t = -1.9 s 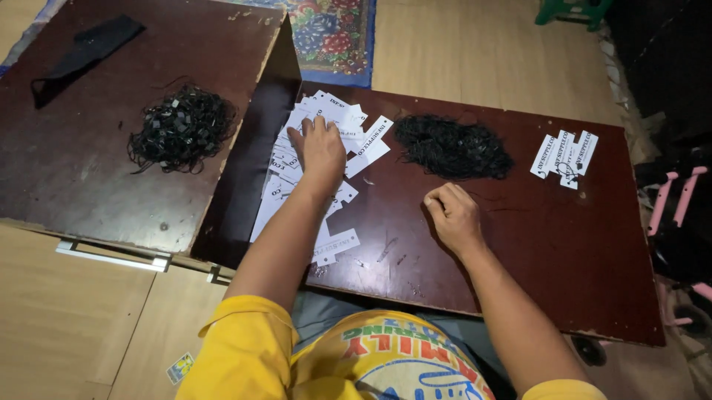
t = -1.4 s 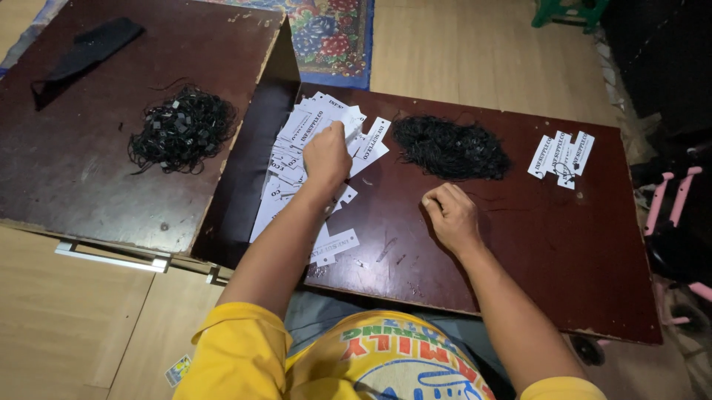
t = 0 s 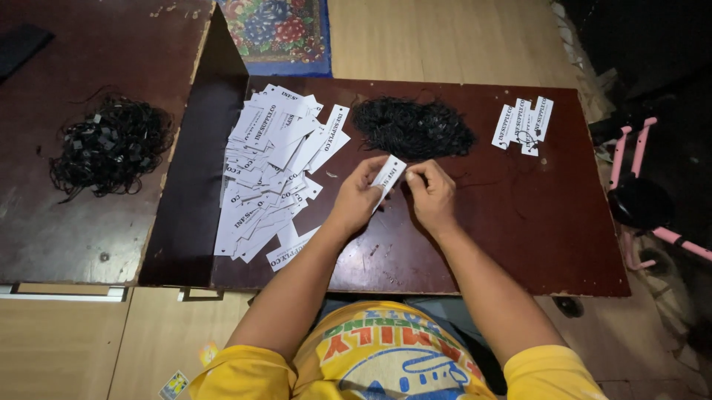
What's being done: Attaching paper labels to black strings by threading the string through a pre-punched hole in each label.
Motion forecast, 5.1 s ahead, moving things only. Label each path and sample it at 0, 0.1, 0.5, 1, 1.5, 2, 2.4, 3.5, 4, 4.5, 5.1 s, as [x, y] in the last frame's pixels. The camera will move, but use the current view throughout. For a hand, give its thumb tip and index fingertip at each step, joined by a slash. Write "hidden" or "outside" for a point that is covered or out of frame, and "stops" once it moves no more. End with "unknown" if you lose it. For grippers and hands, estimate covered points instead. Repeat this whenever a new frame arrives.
white printed paper label: [387, 178] [390, 178] [399, 183] [391, 191] [390, 205] [385, 212] [397, 213] [402, 201] [403, 200] [397, 206] [421, 168]
left hand: [380, 189]/[387, 157] [382, 192]/[391, 160] [399, 194]/[400, 168] [392, 194]/[394, 170] [384, 179]/[399, 177] [388, 186]/[391, 184] [390, 186]/[390, 183] [357, 164]/[355, 168] [397, 191]/[392, 183] [389, 191]/[387, 177] [379, 183]/[385, 176]
right hand: [410, 171]/[409, 173] [409, 174]/[408, 175] [410, 177]/[408, 177] [411, 172]/[409, 176] [403, 178]/[403, 181] [396, 185]/[396, 189] [399, 184]/[393, 186] [398, 190]/[407, 169] [404, 191]/[409, 160] [394, 199]/[399, 163] [423, 175]/[424, 172]

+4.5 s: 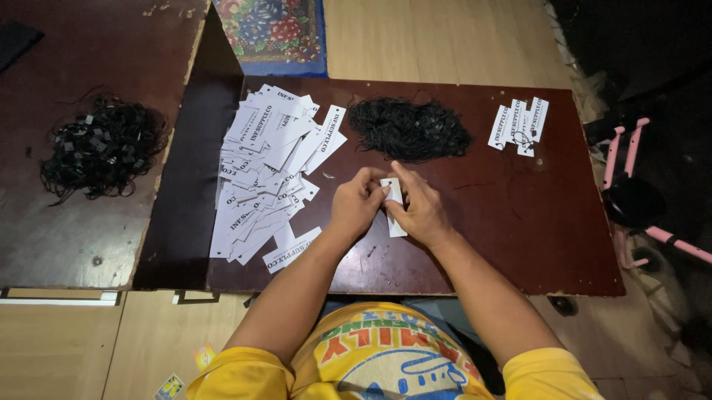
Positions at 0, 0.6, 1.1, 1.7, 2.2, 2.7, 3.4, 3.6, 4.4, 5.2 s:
white printed paper label: [394, 207] [418, 168] [435, 165] [417, 172] [442, 158] [442, 161] [411, 174] [405, 156] [428, 143] [433, 146]
thin black string: hidden hidden hidden hidden hidden hidden hidden [400, 194] [416, 183] [417, 188]
left hand: [386, 191]/[384, 177] [376, 183]/[381, 177] [386, 190]/[375, 194] [399, 200]/[394, 168] [395, 201]/[410, 205] [391, 199]/[402, 173] [401, 193]/[401, 196] [399, 177]/[400, 180] [408, 193]/[410, 192] [407, 187]/[409, 174]
right hand: [391, 199]/[396, 163] [420, 175]/[421, 172] [443, 165]/[432, 156] [427, 171]/[413, 158] [444, 163]/[441, 143] [439, 159]/[438, 147] [409, 174]/[402, 163] [425, 166]/[426, 146] [427, 167]/[428, 159] [431, 169]/[431, 162]

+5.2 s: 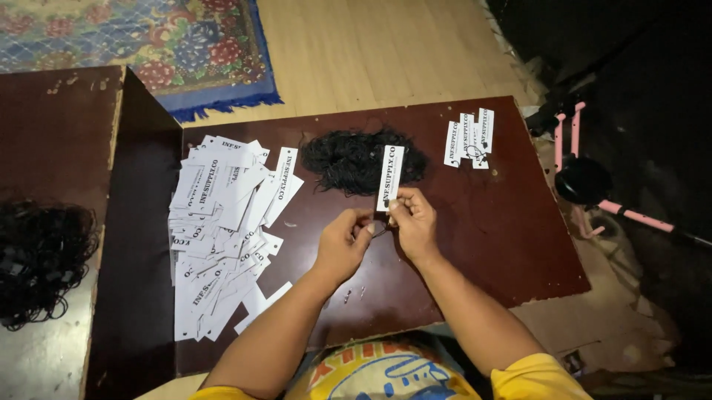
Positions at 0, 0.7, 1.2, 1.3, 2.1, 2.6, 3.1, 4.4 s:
white printed paper label: [390, 178] [453, 143] [465, 142] [466, 141] [448, 140] [442, 141] stops
thin black string: [380, 229] [394, 210] [407, 203] [409, 202] [417, 196] [416, 196] hidden hidden
left hand: [371, 227]/[371, 213] [386, 251]/[388, 236] [385, 246]/[389, 237] [385, 246]/[388, 235] [386, 245]/[390, 235] [384, 246]/[388, 235] [359, 220]/[361, 213] [361, 222]/[359, 212]
right hand: [392, 202]/[391, 194] [459, 171]/[458, 160] [471, 171]/[478, 153] [470, 170]/[475, 158] [455, 159]/[454, 152] [459, 155]/[457, 148] [417, 181]/[417, 173] [415, 185]/[412, 183]

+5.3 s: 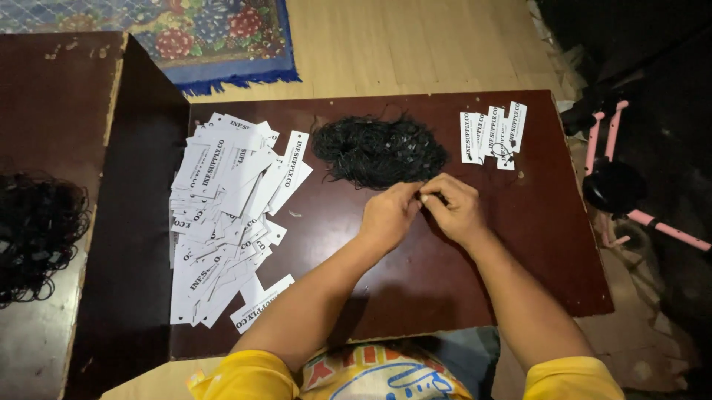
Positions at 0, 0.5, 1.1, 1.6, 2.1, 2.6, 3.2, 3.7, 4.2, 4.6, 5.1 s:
thin black string: [421, 196] [426, 182] [414, 188] [409, 195] [408, 194] [414, 194] [398, 186] [380, 194] [374, 210] [377, 211] [346, 199]
left hand: [418, 204]/[422, 186] [413, 198]/[419, 187] [403, 196]/[410, 184] [400, 193]/[406, 179] [397, 193]/[404, 183] [397, 195]/[398, 181] [356, 181]/[354, 181] [331, 196]/[333, 192] [336, 199]/[337, 197] [336, 199]/[338, 193] [339, 205]/[341, 192]
right hand: [423, 192]/[420, 191] [446, 179]/[439, 175] [422, 196]/[416, 187] [413, 196]/[416, 199] [415, 197]/[415, 192] [432, 184]/[438, 187] [443, 182]/[448, 184] [437, 192]/[445, 199] [437, 214]/[431, 212] [451, 202]/[441, 201] [348, 208]/[339, 195]

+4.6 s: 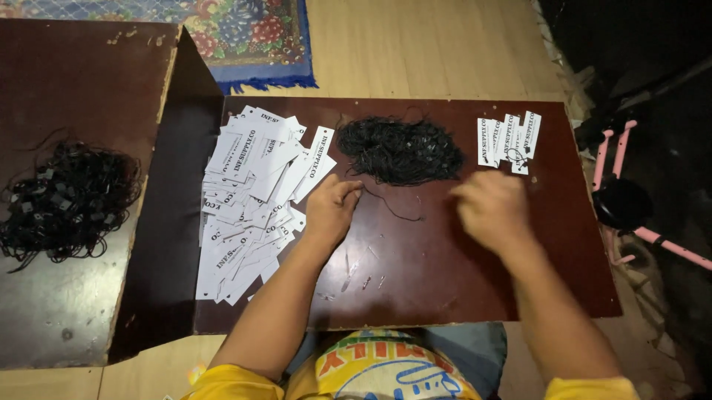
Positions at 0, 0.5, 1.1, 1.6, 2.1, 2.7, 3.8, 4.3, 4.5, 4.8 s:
white printed paper label: hidden hidden [274, 171] [279, 142] [336, 185] [367, 193] [367, 192] [363, 194] [365, 197] [361, 208]
thin black string: [392, 210] [362, 195] hidden hidden hidden hidden hidden hidden hidden hidden
left hand: [358, 192]/[360, 186] [362, 197]/[364, 185] [328, 181]/[322, 166] [278, 171]/[262, 165] [324, 196]/[338, 173] [365, 202]/[367, 168] [376, 202]/[374, 176] [370, 203]/[371, 178] [366, 205]/[372, 180] [365, 207]/[370, 179]
right hand: [468, 200]/[458, 198] [370, 200]/[363, 186] [367, 200]/[367, 205] [366, 201]/[367, 206] [372, 198]/[371, 203] [380, 192]/[378, 199] [392, 183]/[388, 187] [380, 188]/[380, 191] stops

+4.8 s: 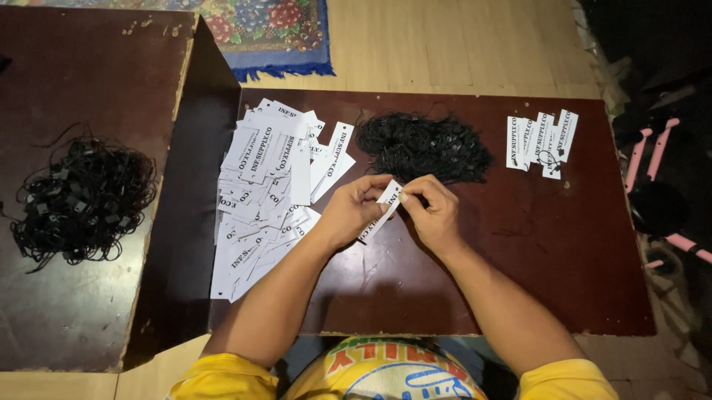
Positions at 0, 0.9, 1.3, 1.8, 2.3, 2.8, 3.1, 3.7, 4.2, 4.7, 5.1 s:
white printed paper label: [380, 211] [380, 217] [382, 219] [376, 225] [378, 218] [405, 169] [402, 170] [437, 146] [457, 138] [479, 140] [518, 143]
thin black string: hidden hidden hidden hidden hidden [374, 183] [386, 196] [409, 198] [427, 200] [444, 198] [456, 197]
left hand: [384, 209]/[390, 179] [392, 202]/[396, 188] [393, 201]/[398, 189] [394, 203]/[394, 202] [388, 198]/[389, 203] [318, 154]/[318, 162] [368, 189]/[371, 186] [399, 215]/[407, 202] [405, 223]/[413, 213] [421, 236]/[432, 229] [429, 244]/[436, 242]
right hand: [402, 192]/[402, 195] [402, 194]/[402, 196] [405, 195]/[404, 198] [393, 206]/[399, 209] [397, 205]/[398, 204] [420, 185]/[422, 184] [420, 184]/[424, 183] [444, 172]/[451, 165] [461, 167]/[466, 161] [483, 167]/[483, 161] [523, 168]/[523, 158]

